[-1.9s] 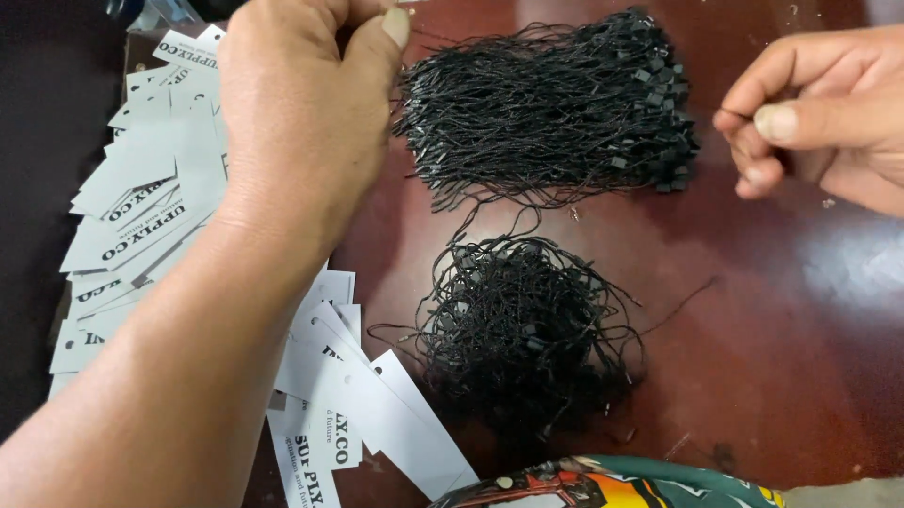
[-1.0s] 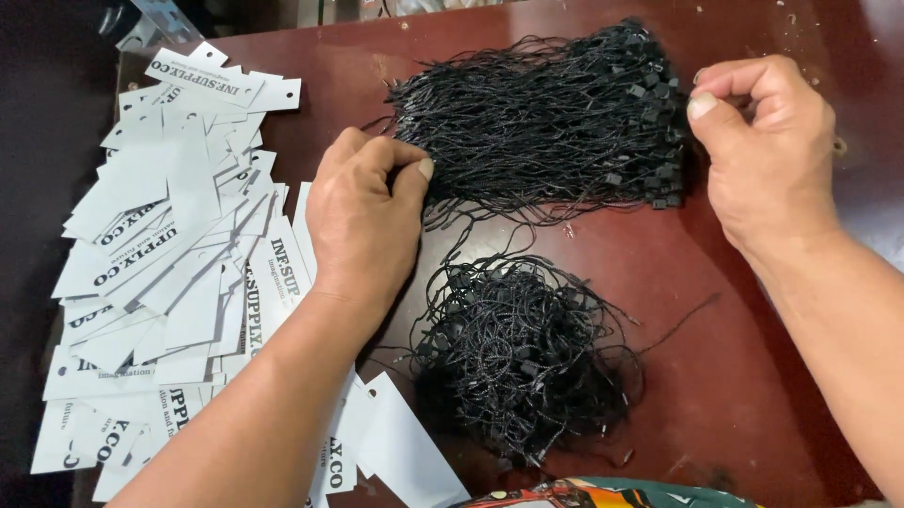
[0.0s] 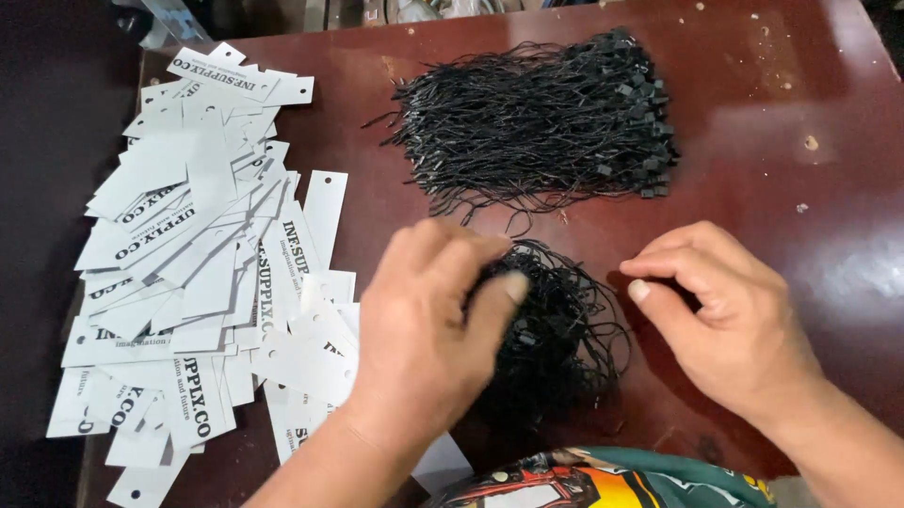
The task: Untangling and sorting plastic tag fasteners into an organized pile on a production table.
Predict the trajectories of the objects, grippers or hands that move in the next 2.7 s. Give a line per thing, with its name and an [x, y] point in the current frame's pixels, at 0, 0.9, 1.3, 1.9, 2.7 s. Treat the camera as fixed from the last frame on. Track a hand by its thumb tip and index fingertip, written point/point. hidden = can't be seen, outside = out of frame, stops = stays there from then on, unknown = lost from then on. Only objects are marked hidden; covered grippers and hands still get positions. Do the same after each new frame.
black string tag fastener: hidden [606, 292] [630, 295] [631, 277] [631, 352]
left hand: [517, 276]/[502, 246] [533, 318]/[519, 279] [533, 318]/[518, 283] [533, 320]/[520, 279] [577, 329]/[538, 237]
right hand: [640, 281]/[625, 272] [657, 283]/[641, 277] [693, 298]/[671, 282] [679, 289]/[656, 246] [686, 329]/[665, 318]

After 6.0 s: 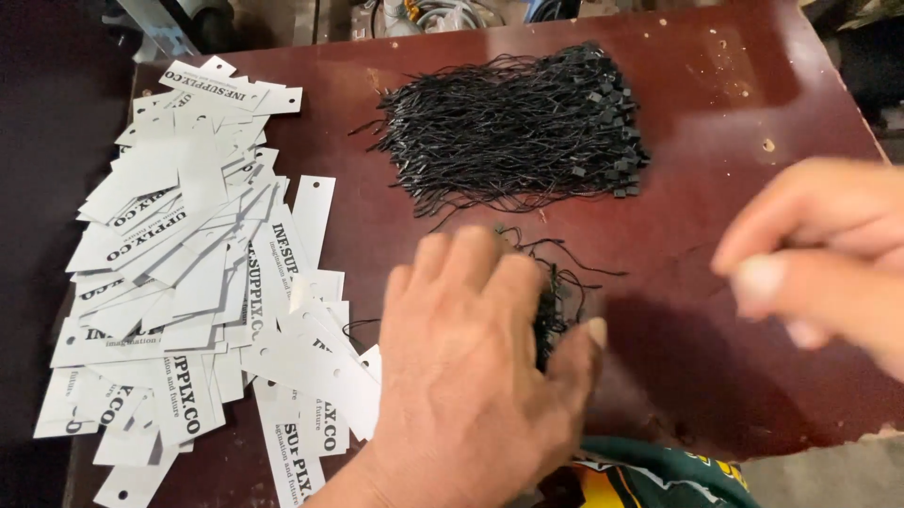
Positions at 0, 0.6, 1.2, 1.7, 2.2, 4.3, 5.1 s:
tangled clump of black tag fasteners: [544, 308] [478, 319] stops
black string tag fastener: [664, 294] [647, 292] [554, 212] [517, 99] [511, 111] hidden hidden
black string tag fastener: hidden hidden hidden hidden hidden [603, 216] [522, 171]
left hand: [589, 330]/[526, 297] [636, 335]/[621, 220] [417, 235]/[429, 259] [391, 106]/[389, 123] [407, 132]/[401, 126] [430, 272]/[448, 286] [371, 129]/[385, 158]
right hand: [698, 302]/[680, 303] [697, 244]/[663, 250] [687, 178]/[687, 160] [637, 78]/[637, 78] [614, 92]/[615, 81] unknown

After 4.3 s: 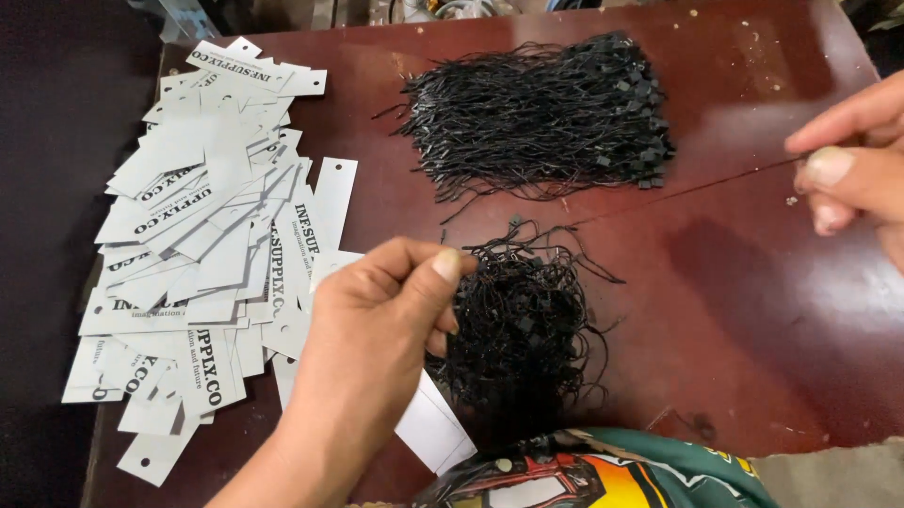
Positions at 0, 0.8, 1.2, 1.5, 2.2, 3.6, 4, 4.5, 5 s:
tangled clump of black tag fasteners: [514, 319] [514, 319] [514, 319] [514, 319] [514, 319] [522, 318] [522, 318] [537, 313] [492, 296]
black string tag fastener: [636, 205] [552, 159] [557, 91] [554, 101] [555, 107] hidden hidden hidden hidden
black string tag fastener: hidden hidden hidden hidden hidden hidden hidden [636, 310] [738, 280]
left hand: [457, 257]/[474, 272] [406, 110]/[419, 139] [436, 95]/[441, 113] [433, 115]/[439, 121] [433, 128]/[435, 134] [513, 324]/[500, 301] [512, 325]/[502, 295] [565, 331]/[527, 255] [567, 323]/[585, 312]

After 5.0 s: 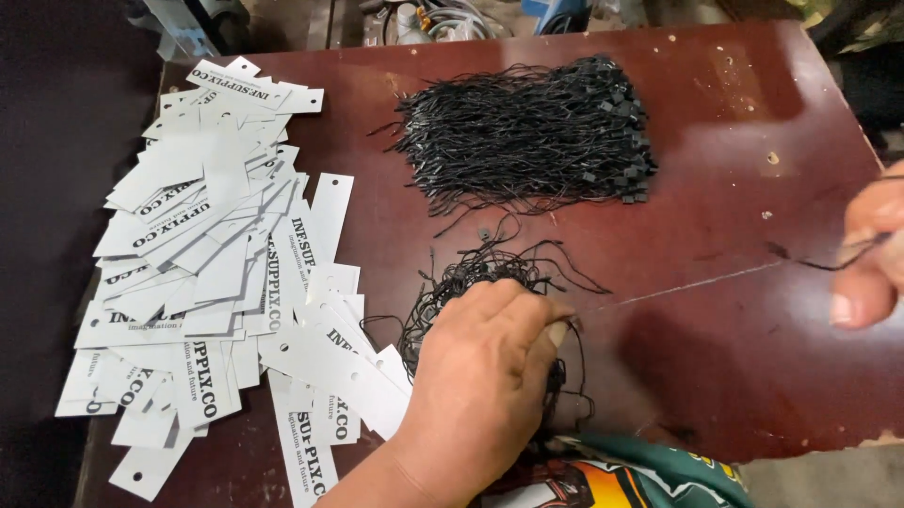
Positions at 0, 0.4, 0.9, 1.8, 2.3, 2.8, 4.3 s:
tangled clump of black tag fasteners: [477, 303] [471, 303] [471, 303] [501, 321] [461, 329] stops
black string tag fastener: [706, 282] [617, 300] [738, 267] [798, 270] [584, 303] [555, 300] [538, 121]
black string tag fastener: hidden hidden hidden hidden hidden [619, 300] [586, 331]
left hand: [550, 328]/[567, 316] [574, 330]/[566, 342] [601, 338]/[604, 338] [528, 357]/[514, 241] [524, 328]/[515, 349] [488, 350]/[476, 374] [413, 142]/[408, 154]

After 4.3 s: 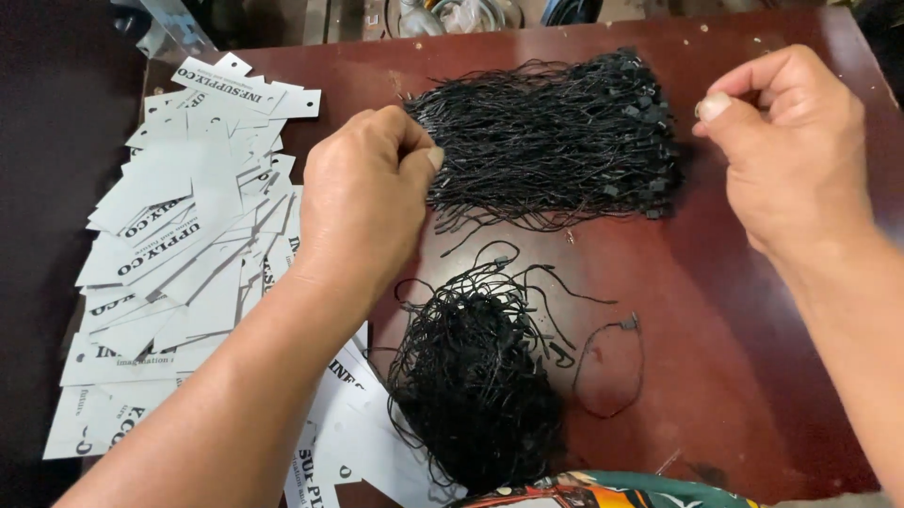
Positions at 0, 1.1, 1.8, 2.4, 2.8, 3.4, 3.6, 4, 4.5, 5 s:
tangled clump of black tag fasteners: [473, 378] [473, 378] [473, 378] [473, 378] [473, 378] [473, 378] [473, 378] [473, 378] [527, 403] [513, 391]
black string tag fastener: [610, 367] [610, 367] [654, 328] [560, 238] [550, 169] [548, 126] [544, 129] hidden hidden hidden
left hand: [429, 154]/[423, 167] [432, 213]/[428, 193] [651, 388]/[648, 371] [404, 268]/[412, 296] [396, 191]/[409, 204] [419, 142]/[420, 148] [419, 149]/[418, 142] [414, 288]/[435, 281] [507, 344]/[508, 362] [493, 341]/[494, 345]
right hand: [710, 103]/[719, 97] [661, 273]/[646, 254] [698, 320]/[690, 299] [720, 235]/[724, 219] [701, 148]/[709, 129] [680, 107]/[678, 103] [674, 113]/[666, 103] [567, 326]/[553, 316] [541, 367]/[524, 339] [543, 336]/[549, 343]

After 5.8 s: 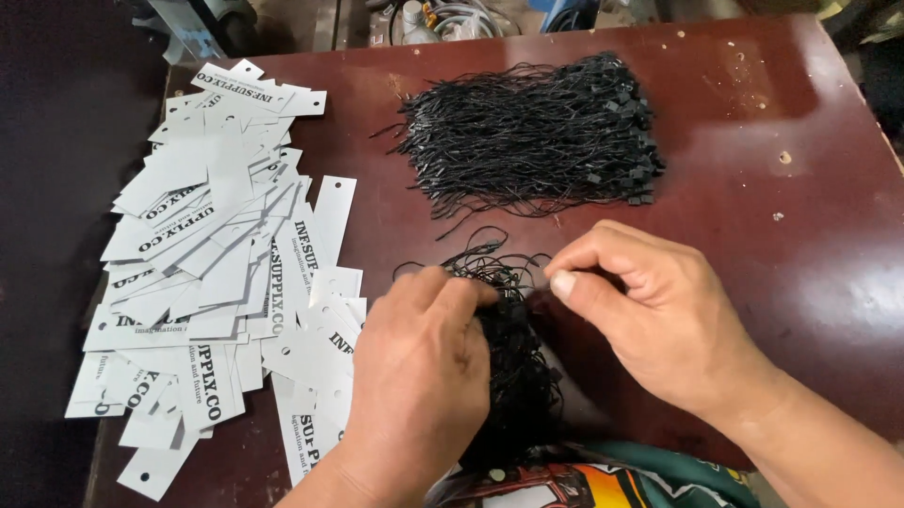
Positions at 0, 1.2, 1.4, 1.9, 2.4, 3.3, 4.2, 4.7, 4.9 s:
tangled clump of black tag fasteners: [501, 364] [447, 365] [447, 365] [447, 365] [447, 365] [466, 363] stops
black string tag fastener: [528, 282] [614, 269] [631, 266] [533, 137] [537, 119] hidden hidden hidden hidden
black string tag fastener: hidden hidden hidden hidden hidden [486, 277] [561, 216] [546, 149] [542, 146]
left hand: [473, 323]/[490, 282] [519, 311]/[487, 211] [621, 309]/[620, 300] [415, 152]/[422, 172] [415, 140]/[420, 141] [434, 301]/[432, 263] [492, 255]/[498, 270] [418, 165]/[412, 176] [419, 162]/[415, 171]

